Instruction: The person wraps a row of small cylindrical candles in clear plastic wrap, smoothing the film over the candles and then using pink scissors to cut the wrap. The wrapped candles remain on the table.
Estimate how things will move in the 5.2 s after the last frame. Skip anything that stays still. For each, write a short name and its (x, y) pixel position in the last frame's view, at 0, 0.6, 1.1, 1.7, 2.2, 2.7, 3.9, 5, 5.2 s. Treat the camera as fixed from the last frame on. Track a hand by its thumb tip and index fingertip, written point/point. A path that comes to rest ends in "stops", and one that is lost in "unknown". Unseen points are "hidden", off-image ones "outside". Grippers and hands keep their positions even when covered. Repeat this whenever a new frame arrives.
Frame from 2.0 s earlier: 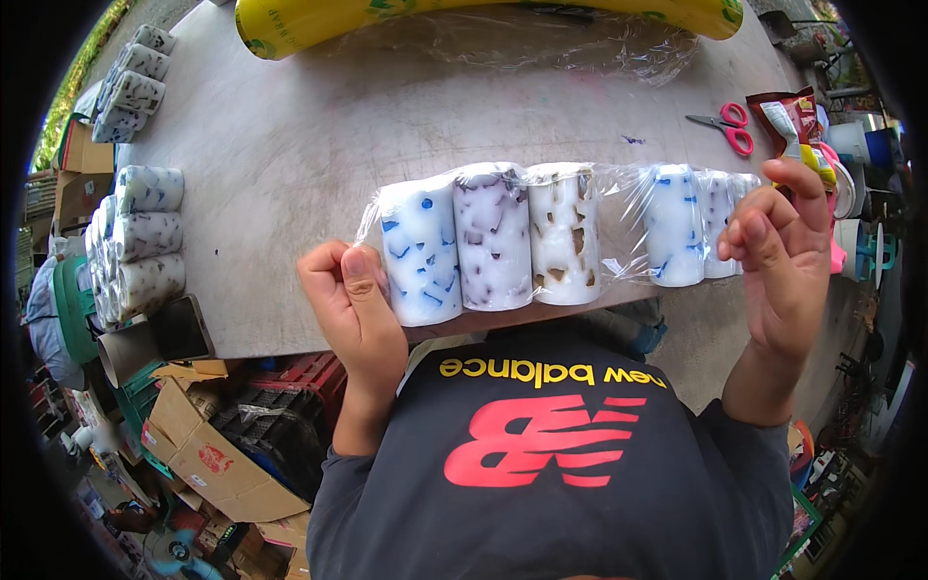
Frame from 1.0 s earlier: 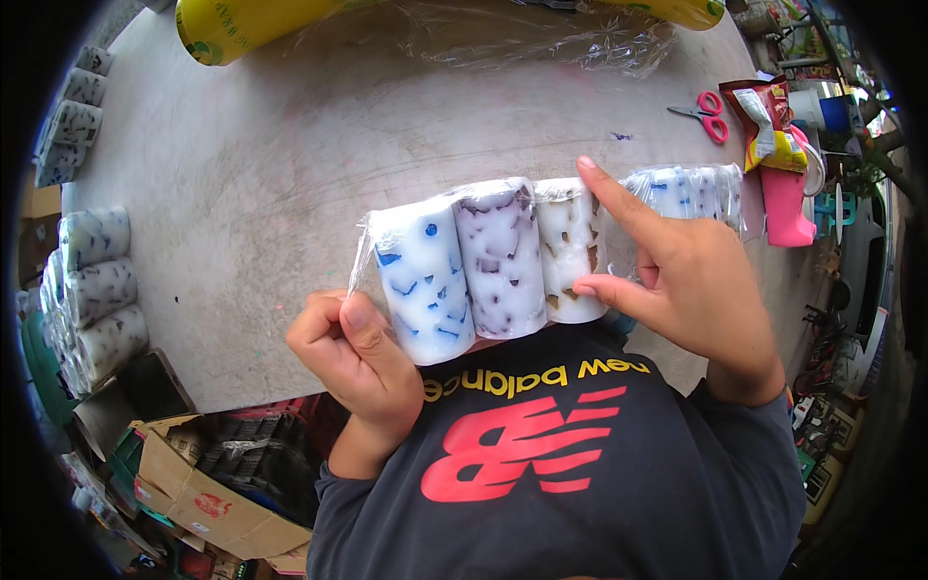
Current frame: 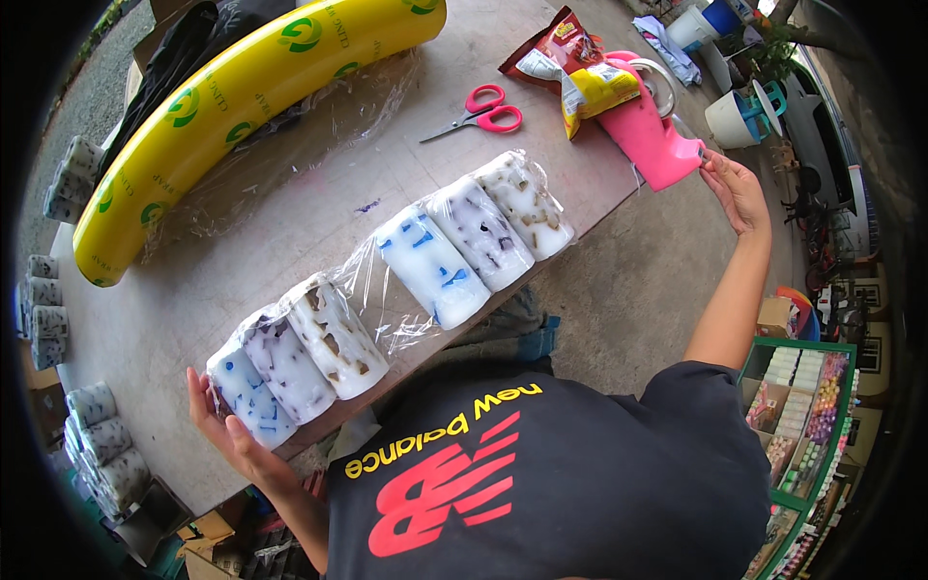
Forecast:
pink-handled scissors: (477, 117) (477, 117) (477, 117) (477, 117) (482, 110) (522, 103) (446, 357) (464, 385) (447, 366)
plastic-wrapped bundle of three speckled candles: (290, 364) (307, 363) (292, 399) (310, 379) (293, 374) (296, 381) (286, 338) stops
left hand: (224, 421)/(189, 374) (329, 441)/(195, 373) (335, 436)/(199, 390) (333, 445)/(239, 372) (309, 448)/(230, 373) (383, 370)/(327, 267) (381, 360)/(311, 269) (376, 360)/(310, 270) (372, 356)/(304, 270)
right hand: (708, 155)/(696, 149) (573, 144)/(545, 111) (221, 388)/(228, 374) (295, 416)/(241, 320) (510, 117)/(496, 93) (543, 114)/(541, 84) (426, 391)/(436, 370) (438, 415)/(464, 393) (419, 396)/(452, 375)

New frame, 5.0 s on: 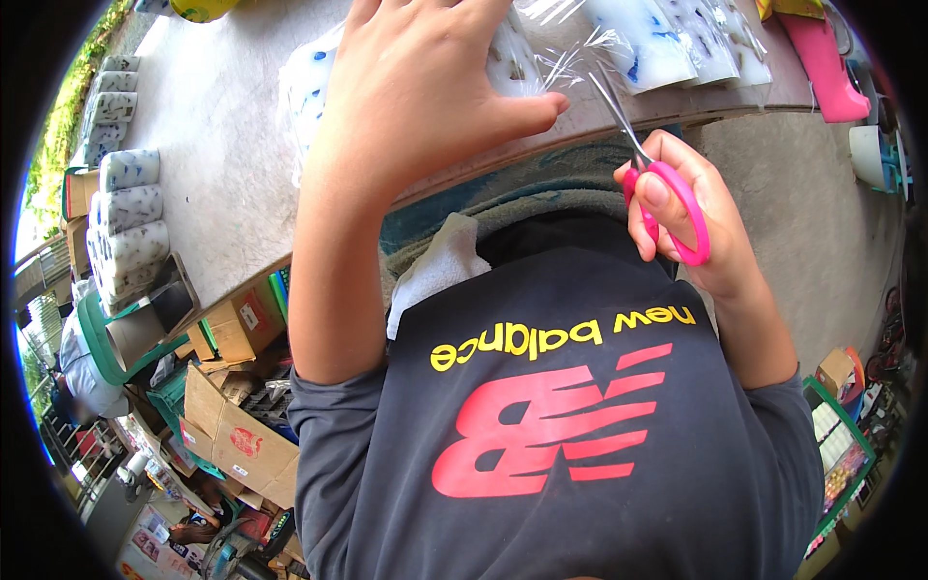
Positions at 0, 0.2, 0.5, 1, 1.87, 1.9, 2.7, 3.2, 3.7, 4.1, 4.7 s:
pink-handled scissors: (648, 170) (638, 131) (630, 103) (627, 68) (635, 20) (635, 21) (612, 138) (597, 121) (586, 122) (567, 112) (560, 90)
plastic-wrapped bundle of three speckled candles: (418, 70) (414, 68) (419, 66) (439, 61) (436, 65) (436, 66) (413, 75) (411, 76) (402, 80) (394, 80) (394, 82)
left hand: (544, 96)/outside (541, 88)/outside (542, 85)/outside (546, 76)/outside (551, 81)/outside (551, 82)/outside (542, 99)/outside (534, 102)/outside (514, 103)/outside (533, 112)/outside (509, 112)/outside
right hand: (625, 169)/(636, 190) (613, 124)/(630, 159) (603, 92)/(623, 141) (608, 29)/(617, 96) outside/(606, 25) outside/(607, 27) (593, 121)/(601, 169) (561, 116)/(599, 153) (560, 124)/(596, 162) (544, 109)/(570, 141) (535, 85)/(571, 127)

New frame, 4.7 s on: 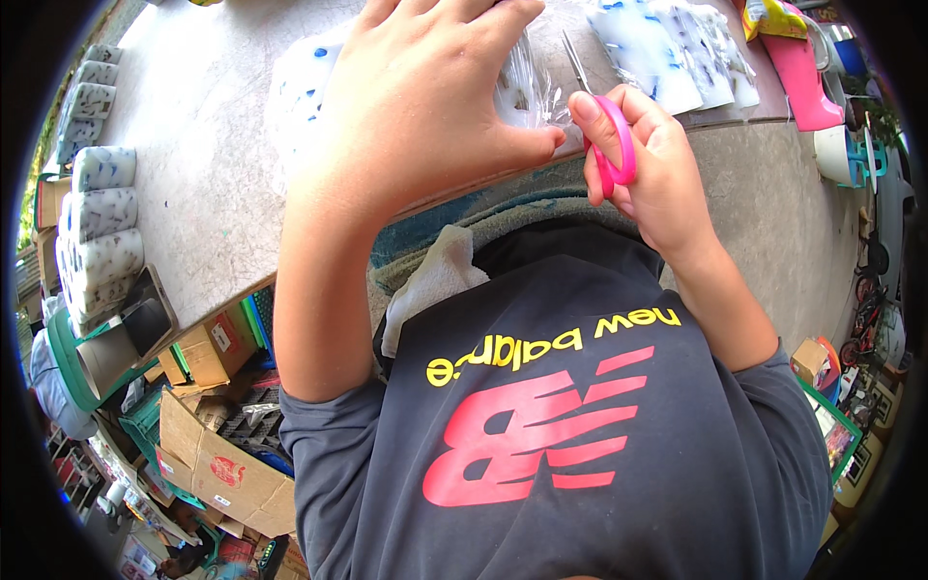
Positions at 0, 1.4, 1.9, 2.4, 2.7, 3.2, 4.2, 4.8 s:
pink-handled scissors: (593, 103) (581, 80) (574, 79) (556, 106) (553, 95) (550, 94) (772, 132) (750, 74)
plastic-wrapped bundle of three speckled candles: (410, 83) (411, 82) (418, 91) (421, 83) (419, 83) (415, 85) (331, 56) (324, 76)
left hand: (539, 120)/outside (525, 121)/(502, 6) (517, 139)/(530, 14) (505, 140)/(512, 18) (503, 143)/(509, 21) (497, 141)/(509, 18) (415, 97)/outside (696, 103)/outside
right hand: (570, 97)/(589, 138) (549, 75)/(559, 92) (542, 64)/(545, 96) (525, 95)/(531, 121) (524, 84)/(531, 115) (523, 93)/(531, 111) (761, 131)/(767, 125) (754, 93)/(751, 78)

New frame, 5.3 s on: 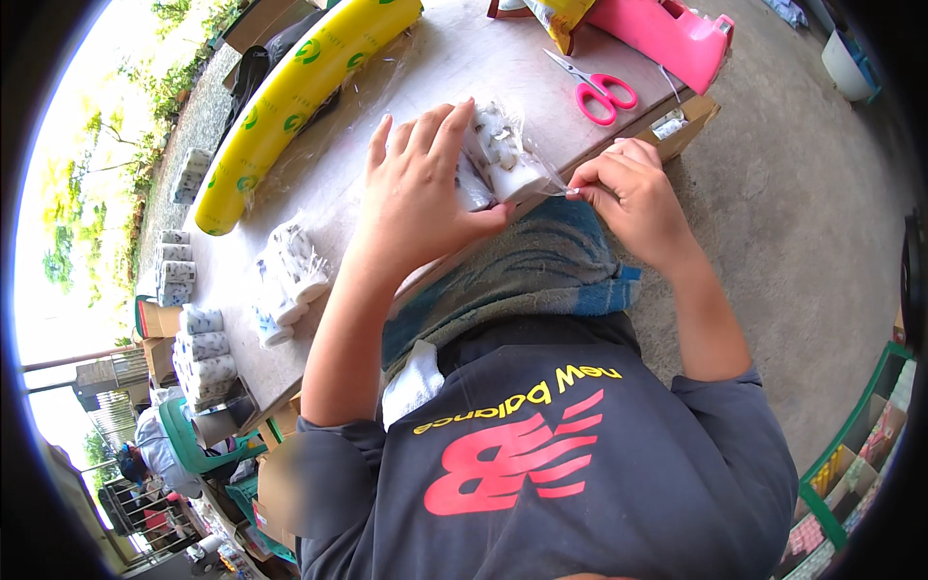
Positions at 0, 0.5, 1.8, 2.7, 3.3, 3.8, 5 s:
pink-handled scissors: (593, 87) (593, 87) (593, 87) (593, 87) (593, 87) (596, 110) (590, 154)
plastic-wrapped bundle of three speckled candles: (464, 167) (444, 184) (438, 187) (436, 184) (421, 185) stops
left hand: (497, 204)/(464, 102) (543, 236)/(517, 118) (529, 232)/(527, 212) (517, 183)/(504, 124) (531, 240)/(520, 229) (516, 225)/(499, 215) (468, 261)/(469, 250)
right hand: (579, 191)/(583, 186) (566, 232)/(570, 221) (580, 232)/(580, 217) (567, 213)/(561, 200) (571, 197)/(569, 188) (608, 121)/(627, 113) (595, 178)/(609, 162)

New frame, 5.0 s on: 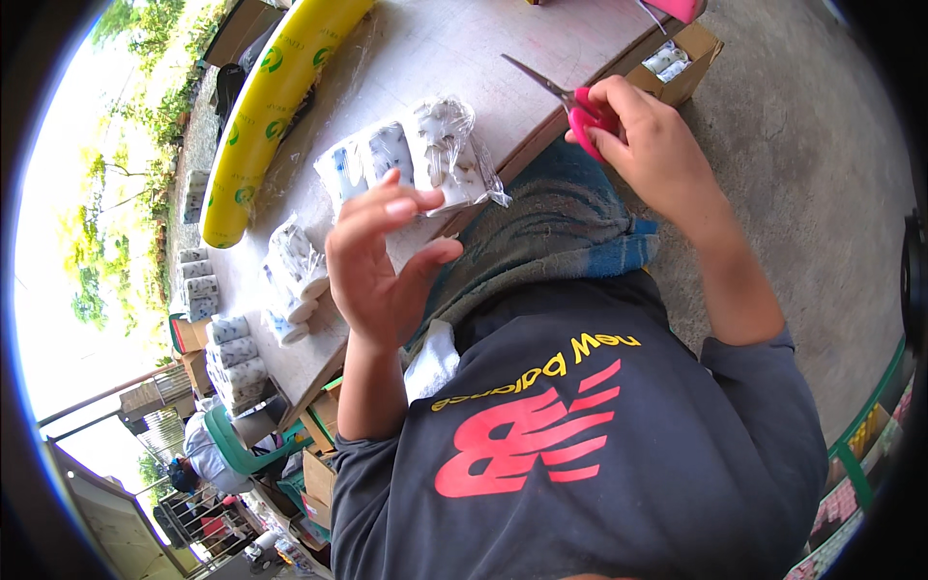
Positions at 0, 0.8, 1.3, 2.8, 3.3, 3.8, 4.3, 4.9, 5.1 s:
pink-handled scissors: (573, 104) (537, 50) stops
plastic-wrapped bundle of three speckled candles: (394, 162) (394, 162) (394, 162) (389, 195) (398, 206) (382, 173) (402, 192) (424, 192) (421, 191)
left hand: (436, 242)/(435, 231) (514, 313)/(460, 277) (502, 244)/(488, 221) (411, 291)/(405, 283) (449, 277)/(423, 284) (394, 241)/(397, 241) (460, 229)/(437, 232) (424, 219)/(410, 223) (417, 205)/(407, 218)
right hand: (582, 129)/(596, 110) (508, 336)/(491, 313) (641, 99)/(642, 89) (481, 237)/(476, 238) (474, 238)/(453, 247) (460, 198)/(445, 196) (459, 217)/(449, 209) (455, 192)/(439, 178) (441, 186)/(432, 175)

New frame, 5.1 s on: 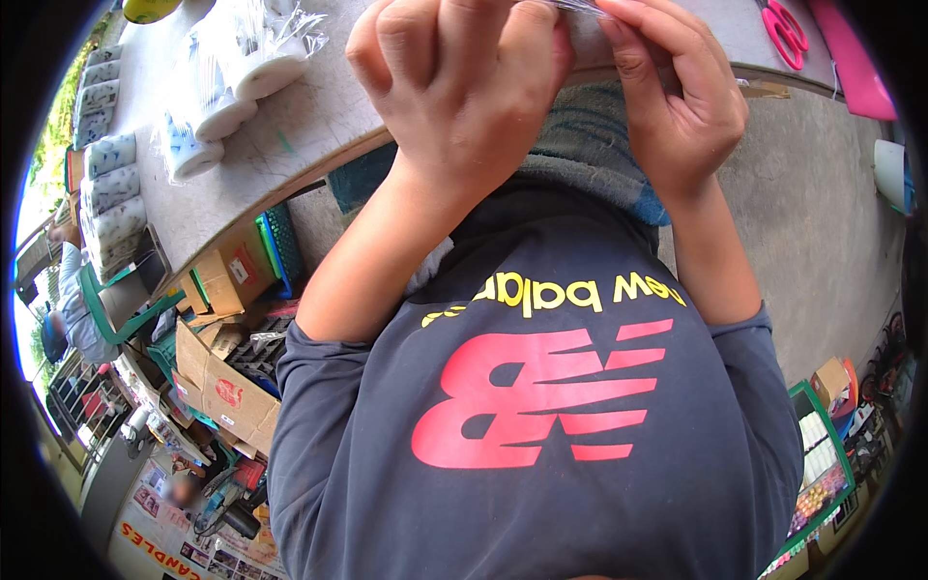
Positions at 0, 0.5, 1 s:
plastic-wrapped bundle of three speckled candles: (530, 7) outside outside
left hand: (533, 19)/(516, 25) (484, 36)/outside (432, 29)/(395, 5)
right hand: (607, 22)/(611, 3) (621, 9)/outside (539, 18)/outside

